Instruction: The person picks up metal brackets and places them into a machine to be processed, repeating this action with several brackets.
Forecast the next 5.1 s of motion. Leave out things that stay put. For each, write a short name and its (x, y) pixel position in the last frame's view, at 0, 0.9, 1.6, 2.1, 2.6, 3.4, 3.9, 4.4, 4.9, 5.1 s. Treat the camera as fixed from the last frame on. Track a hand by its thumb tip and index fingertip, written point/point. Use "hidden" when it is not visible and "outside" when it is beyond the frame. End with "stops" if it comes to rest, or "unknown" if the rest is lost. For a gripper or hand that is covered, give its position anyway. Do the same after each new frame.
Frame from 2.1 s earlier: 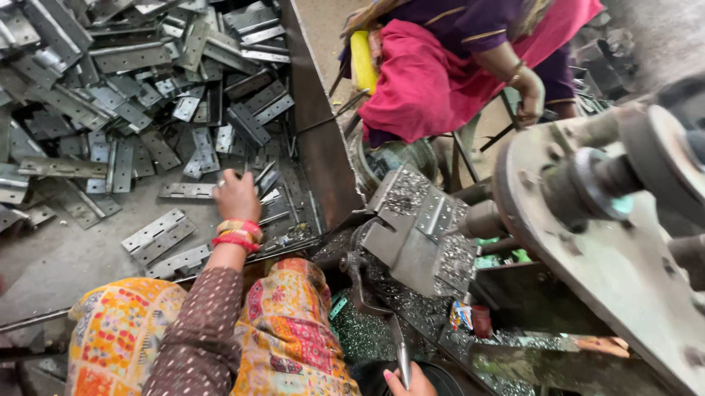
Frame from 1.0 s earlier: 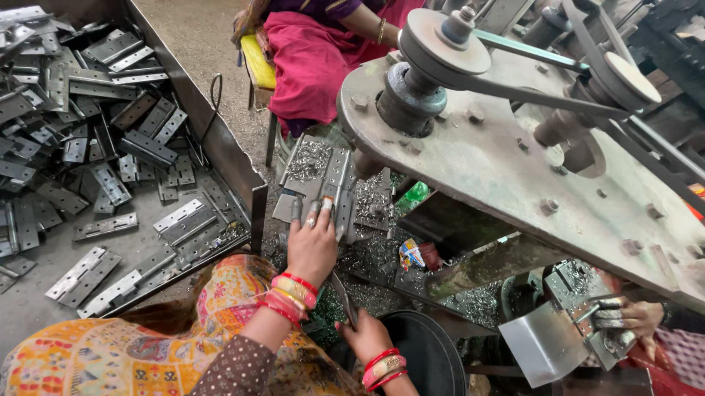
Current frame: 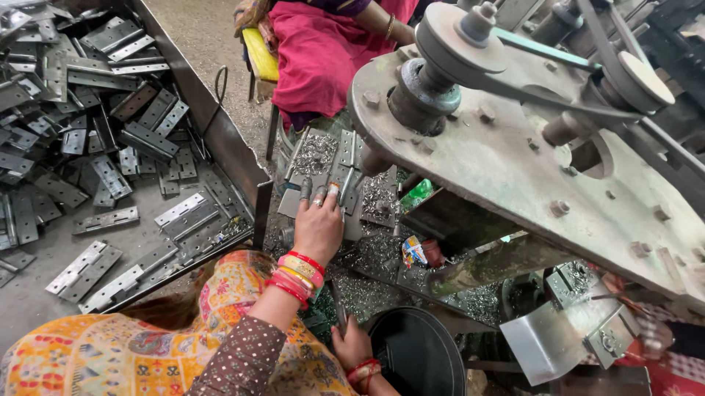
steel hinge bracket: (345, 174) (344, 177) (343, 225) (322, 208) (341, 217) (337, 204) (338, 206) (341, 191) (342, 183) (342, 184)
left hand: (337, 216)/(333, 206) (340, 202)/(339, 200) (338, 261)/(337, 242) (345, 232)/(344, 220) (340, 241)/(332, 218) (333, 221)/(329, 208) (334, 227)/(330, 215) (337, 218)/(333, 212) (335, 205)/(334, 201) (336, 211)/(333, 205)

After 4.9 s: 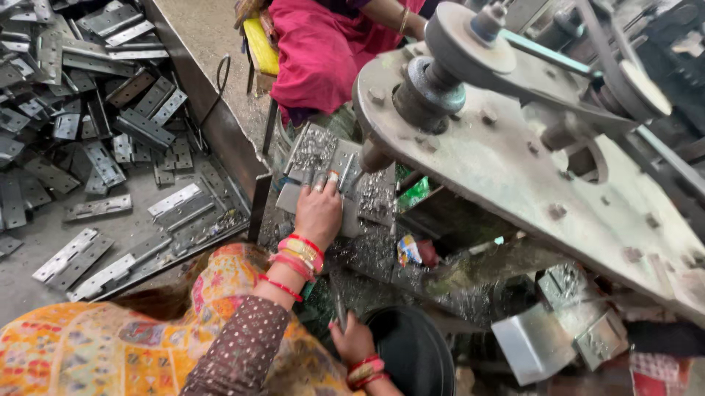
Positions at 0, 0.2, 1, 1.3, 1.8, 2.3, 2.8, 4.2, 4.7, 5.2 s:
steel hinge bracket: (344, 174) (344, 175) (341, 171) (339, 163) (69, 237) hidden hidden hidden hidden hidden
steel hinge bracket: (73, 259) (73, 259) (73, 259) (73, 259) (73, 259) (77, 245) (172, 202) (344, 180) (346, 181) (351, 176)
metal machine lever handle: (338, 303) (341, 298) (343, 296) (338, 295) (352, 279) (347, 275) (348, 290) (339, 306) (335, 308) (341, 305)
left hand: (335, 196)/(335, 192) (337, 201)/(334, 196) (336, 200)/(335, 194) (339, 194)/(337, 191) (100, 240)/(97, 239) (95, 245)/(93, 248) (183, 205)/(165, 189) (338, 214)/(334, 203) (336, 215)/(334, 209) (342, 210)/(340, 208)
right hand: (329, 319)/(341, 320) (333, 319)/(348, 319) (336, 323)/(352, 323) (332, 320)/(344, 316) (348, 308)/(358, 310) (343, 304)/(354, 306) (339, 312)/(350, 311) (333, 327)/(345, 326) (329, 323)/(341, 324) (334, 326)/(348, 328)

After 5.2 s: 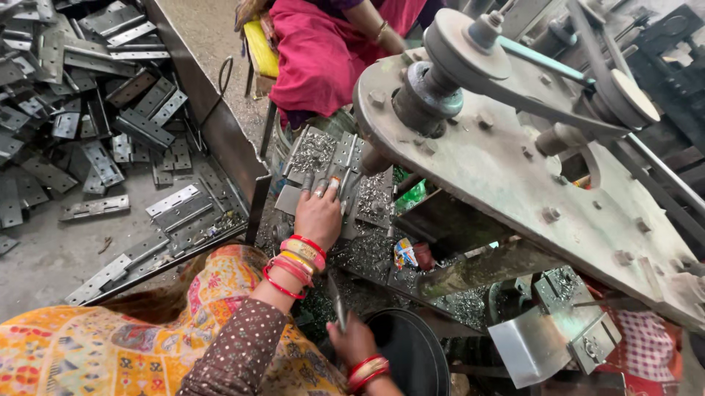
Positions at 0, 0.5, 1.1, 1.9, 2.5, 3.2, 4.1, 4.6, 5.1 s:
steel hinge bracket: (345, 173) (343, 162) (340, 170) (340, 167) (339, 216) (326, 193) (334, 194) stops
metal machine lever handle: (337, 301) (341, 293) (340, 295) (328, 300) (346, 287) (345, 293) (336, 296) (338, 295) (345, 284)
left hand: (336, 206)/(334, 204) (333, 204)/(331, 203) (333, 201)/(333, 202) (335, 190)/(335, 186) (338, 243)/(338, 223) (336, 215)/(326, 193) (333, 208)/(330, 194) (332, 209)/(329, 198) (333, 212)/(328, 201)
right hand: (330, 322)/(344, 324) (334, 322)/(350, 323) (332, 324)/(349, 326) (323, 319)/(335, 318) (337, 306)/(356, 308) (335, 313)/(352, 313) (330, 314)/(342, 315) (332, 314)/(345, 317) (337, 308)/(356, 308)

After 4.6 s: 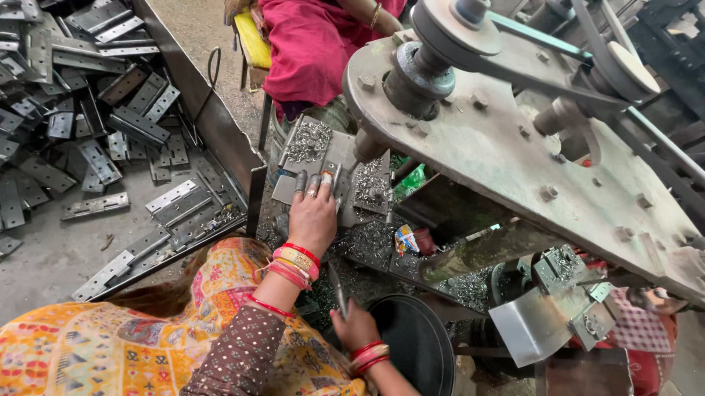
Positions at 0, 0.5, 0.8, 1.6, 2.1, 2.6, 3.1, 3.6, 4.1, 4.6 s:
steel hinge bracket: (333, 189) (334, 194) (332, 191) (336, 181) (342, 175) (343, 161) (224, 202) hidden hidden hidden
steel hinge bracket: (177, 202) (177, 202) (177, 202) (177, 202) (177, 202) (177, 202) (177, 202) (176, 200) (172, 191) (187, 172)
metal machine lever handle: (338, 291) (345, 280) (331, 296) (333, 298) (335, 301) (339, 300) (347, 278) (355, 281) (354, 277) (352, 287)
left hand: (329, 205)/(327, 194) (330, 208)/(326, 197) (328, 204)/(325, 196) (329, 203)/(327, 194) (332, 198)/(330, 189) (340, 193)/(338, 188) (224, 216)/(228, 195) (155, 211)/(132, 195) (168, 195)/(156, 185) (175, 186)/(162, 167)
right hand: (332, 310)/(346, 313) (337, 305)/(356, 304) (326, 309)/(338, 308) (325, 315)/(338, 312) (327, 318)/(339, 318) (332, 315)/(345, 315) (344, 306)/(355, 306) (347, 307)/(358, 307) (349, 306)/(359, 306) (344, 310)/(355, 308)

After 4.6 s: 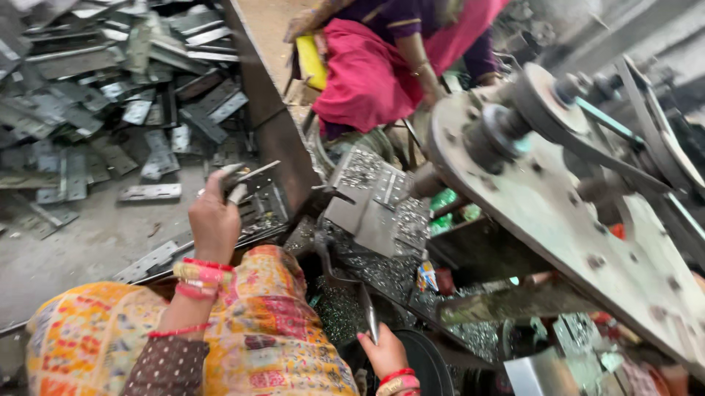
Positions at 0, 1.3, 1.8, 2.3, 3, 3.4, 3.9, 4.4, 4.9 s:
steel hinge bracket: (247, 178) (382, 198) (386, 193) (385, 192) (384, 191) (384, 188) (387, 250) (356, 213) (374, 213)
metal machine lever handle: (370, 312) (352, 315) (361, 310) (362, 311) (363, 310) (359, 313) (370, 306) (369, 311) (362, 310)
left hand: (238, 190)/(231, 171) (371, 231)/(371, 222) (374, 227)/(373, 222) (373, 227)/(372, 222) (378, 217)/(375, 216) (380, 211)/(378, 212) (384, 267)/(387, 256) (370, 235)/(363, 209) (378, 231)/(374, 212)
right hand: (360, 334)/(370, 334) (345, 334)/(357, 334) (355, 333)/(368, 335) (351, 339)/(367, 341) (355, 333)/(370, 335) (351, 335)/(363, 337) (359, 326)/(372, 326) (357, 331)/(373, 333) (355, 331)/(368, 334)

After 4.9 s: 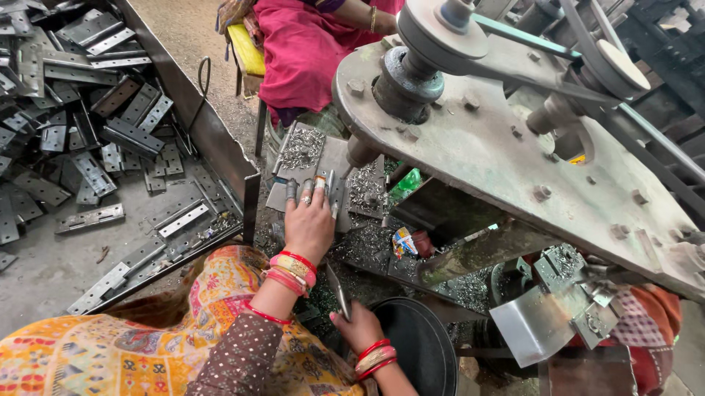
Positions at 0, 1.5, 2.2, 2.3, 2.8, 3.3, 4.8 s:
steel hinge bracket: (326, 195) (330, 174) (329, 172) (299, 194) hidden hidden hidden
left hand: (329, 212)/(322, 193) (323, 205)/(322, 195) (327, 208)/(326, 206) (314, 207)/(312, 194) (163, 232)/(160, 228) (173, 226)/(170, 220) (168, 224)/(153, 213)

